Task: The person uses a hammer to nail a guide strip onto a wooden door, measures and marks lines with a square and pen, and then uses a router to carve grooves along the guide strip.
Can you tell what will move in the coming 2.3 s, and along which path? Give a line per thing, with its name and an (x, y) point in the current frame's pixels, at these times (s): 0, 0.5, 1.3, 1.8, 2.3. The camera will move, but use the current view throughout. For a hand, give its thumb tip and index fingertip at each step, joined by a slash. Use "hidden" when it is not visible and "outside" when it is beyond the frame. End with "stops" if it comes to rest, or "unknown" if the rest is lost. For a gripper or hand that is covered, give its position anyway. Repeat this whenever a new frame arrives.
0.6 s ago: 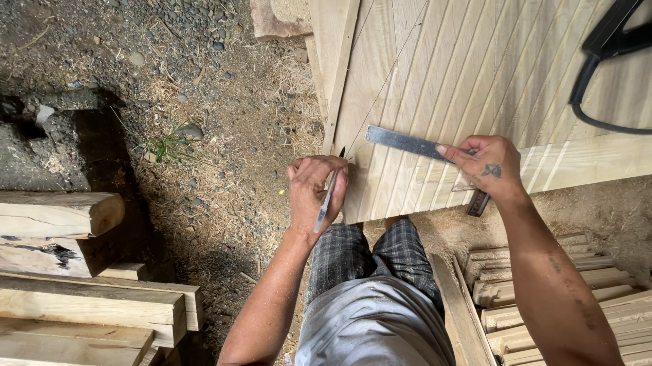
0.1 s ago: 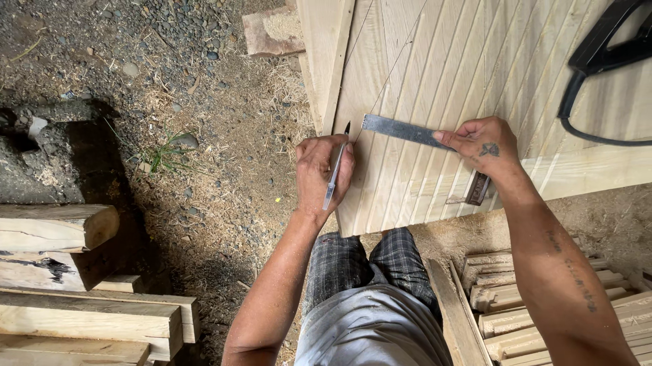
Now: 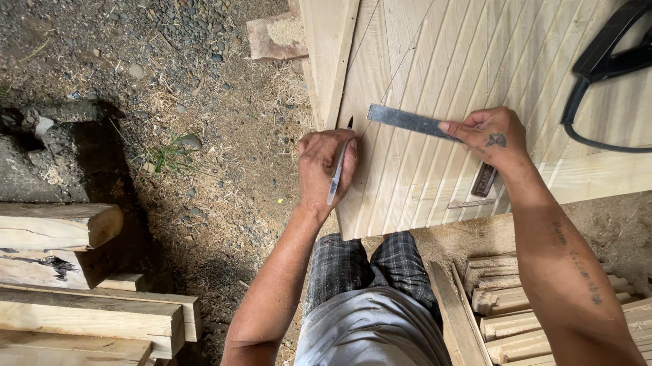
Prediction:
pen with clear barrel and black tip: (339, 165) (345, 145) (348, 140) (308, 129) (408, 122)
try square with steel blade and dark handle: (428, 125) (428, 119) (425, 120) (434, 110) (443, 59)
left hand: (353, 146)/(353, 138) (357, 130)/(356, 120) (362, 125)/(362, 119) (338, 109)/(335, 105) (424, 139)/(410, 122)
right hand: (441, 131)/(460, 141) (442, 122)/(462, 130) (440, 122)/(459, 131) (449, 114)/(460, 127) (451, 76)/(446, 73)

